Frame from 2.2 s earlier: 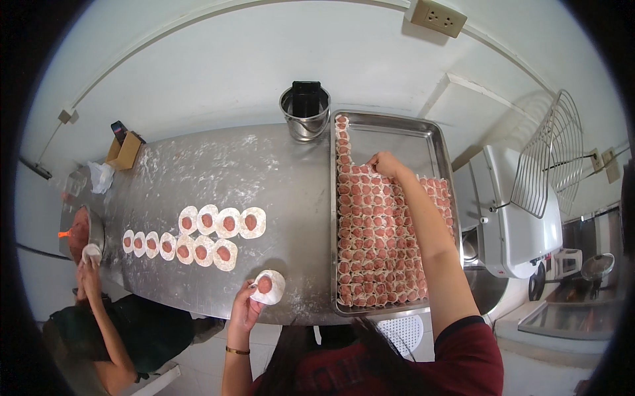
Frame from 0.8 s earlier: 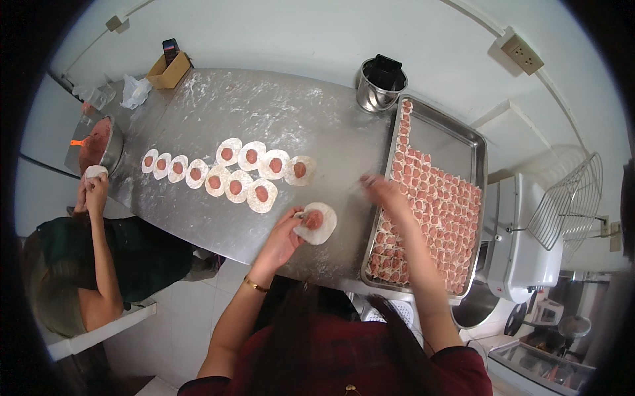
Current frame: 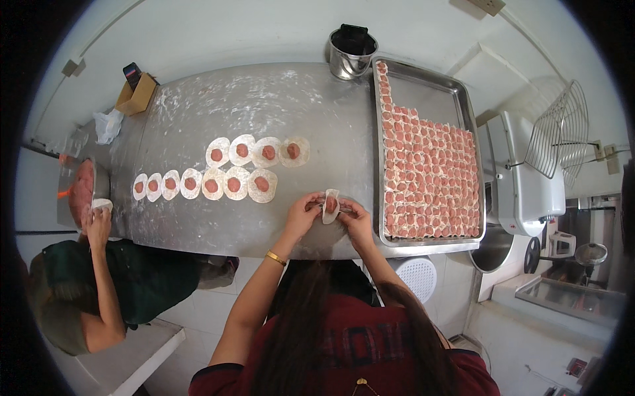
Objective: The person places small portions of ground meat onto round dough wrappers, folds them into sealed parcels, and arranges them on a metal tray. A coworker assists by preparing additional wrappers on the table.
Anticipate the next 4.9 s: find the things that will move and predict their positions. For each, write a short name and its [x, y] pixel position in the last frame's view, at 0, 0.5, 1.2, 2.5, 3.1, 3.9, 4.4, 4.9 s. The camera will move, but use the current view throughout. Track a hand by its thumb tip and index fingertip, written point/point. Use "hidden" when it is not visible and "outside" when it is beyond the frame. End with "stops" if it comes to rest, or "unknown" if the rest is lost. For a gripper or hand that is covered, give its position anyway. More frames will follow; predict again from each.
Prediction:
round dough wrapper with meat: [330, 206] [331, 206] [335, 220] [338, 218] [343, 217] [346, 213] [434, 116] [414, 116]
round dough wrapper with meat: [217, 153] [217, 153] [217, 153] [217, 153] [217, 153] [217, 153] [212, 145] [265, 189]
left hand: [318, 206]/[322, 197] [321, 210]/[321, 202] [335, 225]/[328, 216] [340, 223]/[332, 215] [339, 222]/[336, 211] [209, 164]/[206, 164] [194, 154]/[197, 150] [237, 202]/[238, 191]
right hand: [339, 212]/[338, 201] [339, 215]/[338, 202] [345, 222]/[341, 211] [349, 220]/[342, 210] [352, 222]/[346, 206] [353, 218]/[347, 207] [433, 122]/[433, 111] [417, 118]/[410, 111]

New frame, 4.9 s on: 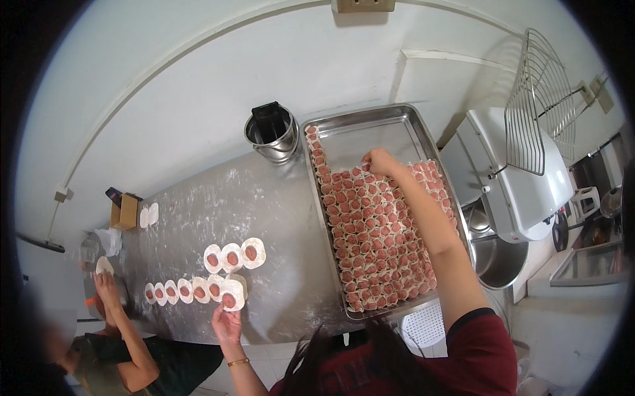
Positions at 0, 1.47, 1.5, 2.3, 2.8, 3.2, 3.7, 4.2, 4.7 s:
round dough wrapper with meat: [231, 297] [274, 306] [275, 306] [293, 304] [288, 300] [297, 306] [308, 309] stops
left hand: [220, 305]/[221, 294] [264, 303]/[269, 291] [266, 302]/[271, 290] [291, 301]/[292, 297] [285, 304]/[282, 296] [301, 307]/[296, 303] [314, 310]/[306, 301] stops
right hand: [371, 166]/[362, 162] [316, 224]/[310, 217] [310, 239]/[305, 234] [309, 299]/[306, 292] [310, 297]/[307, 287] [314, 304]/[307, 292] [323, 303]/[314, 298] stops

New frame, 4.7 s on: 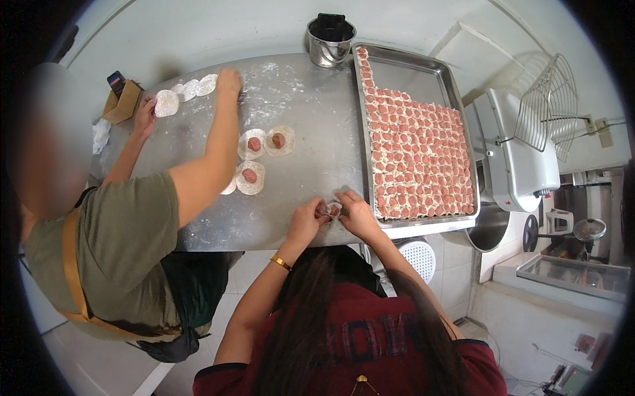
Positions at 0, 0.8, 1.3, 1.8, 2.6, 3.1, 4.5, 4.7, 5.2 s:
round dough wrapper with meat: [332, 209] [335, 207] [332, 204] [347, 189] [408, 96] [409, 97] stops
round dough wrapper with meat: [250, 176] [250, 176] [250, 176] [250, 176] [251, 187] [252, 187] [256, 194] [257, 192] [261, 206]
left hand: [330, 216]/[323, 208] [331, 214]/[326, 203] [330, 209]/[327, 200] [254, 204]/[249, 200] [246, 210]/[242, 213] [246, 211]/[241, 214] [253, 212]/[248, 213] [251, 211]/[245, 211] [260, 216]/[255, 212]
right hand: [342, 212]/[335, 200] [345, 211]/[338, 197] [341, 208]/[334, 194] [355, 192]/[348, 179] [406, 101]/[400, 96] [407, 99]/[397, 93] [412, 98]/[402, 93] [413, 87]/[406, 76] [283, 190]/[278, 183]

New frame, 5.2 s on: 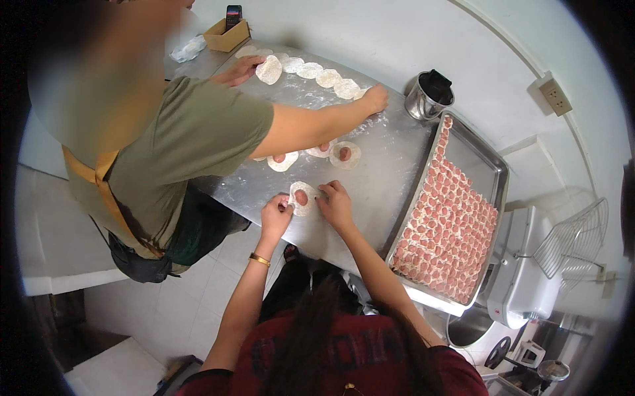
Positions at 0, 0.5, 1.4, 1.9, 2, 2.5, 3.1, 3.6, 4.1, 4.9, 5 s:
round dough wrapper with meat: [302, 198] [307, 197] [344, 214] [344, 222] [346, 223] [347, 227] [347, 226] [348, 225] [348, 224] [466, 181] [465, 182]
round dough wrapper with meat: [345, 154] [345, 154] [345, 154] [345, 154] [345, 154] [345, 154] [345, 154] [345, 154] [345, 154] [342, 169] [340, 174]
left hand: [290, 206]/[288, 201] [296, 204]/[301, 193] [332, 215]/[332, 210] [341, 226]/[339, 215] [341, 229]/[340, 217] [340, 232]/[339, 222] [340, 232]/[340, 221] [341, 228]/[339, 220] [321, 207]/[318, 199] [324, 182]/[318, 183] [322, 187]/[315, 189]
right hand: [324, 197]/[323, 189] [317, 204]/[318, 191] [350, 220]/[352, 207] [351, 228]/[350, 214] [352, 229]/[351, 217] [354, 232]/[352, 221] [353, 230]/[349, 222] [354, 230]/[349, 221] [349, 232]/[346, 218] [470, 183]/[469, 176] [467, 184]/[465, 178]

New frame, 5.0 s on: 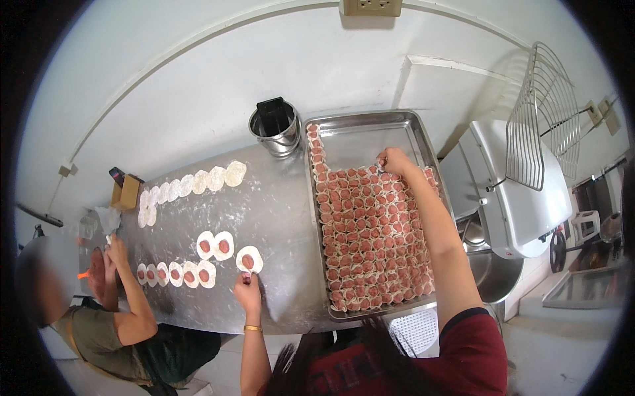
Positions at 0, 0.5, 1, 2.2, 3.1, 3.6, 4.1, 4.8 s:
round dough wrapper with meat: [381, 163] [382, 168] [382, 166] [393, 153] [383, 168] [383, 165] [383, 167] [380, 172]
round dough wrapper with meat: [249, 261] [249, 261] [250, 265] [253, 280] stops
left hand: [252, 274]/[250, 277] [253, 276]/[250, 279] [252, 279]/[249, 282] [258, 293]/[252, 292] [255, 295]/[248, 292] [256, 295]/[249, 293] [256, 296]/[249, 293] [250, 291]/[243, 288]
right hand: [385, 164]/[379, 159] [383, 168]/[376, 163] [388, 166]/[378, 166] [400, 155]/[388, 148] [395, 168]/[380, 164] [392, 167]/[381, 165] [393, 165]/[380, 164] [381, 159]/[374, 150]

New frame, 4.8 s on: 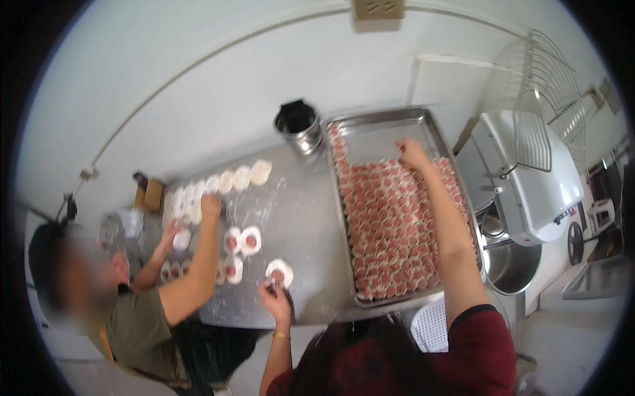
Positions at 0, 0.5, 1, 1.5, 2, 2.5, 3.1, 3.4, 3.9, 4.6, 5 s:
round dough wrapper with meat: [279, 274] [286, 270] [294, 272] [297, 274] [301, 278] [312, 285] [318, 290] [317, 287] stops
left hand: [277, 284]/[271, 282] [280, 277]/[275, 273] [283, 280]/[282, 271] [287, 279]/[286, 275] [293, 287]/[290, 280] [309, 291]/[303, 286] [318, 295]/[311, 288] [316, 292]/[309, 288] [316, 291]/[310, 284] stops
right hand: [402, 155]/[395, 146] [301, 264]/[300, 259] [307, 272]/[301, 262] [303, 274]/[302, 269] [316, 278]/[312, 269] [318, 285]/[310, 276] [323, 289]/[318, 283] [321, 285]/[316, 280] [323, 287]/[316, 280] stops

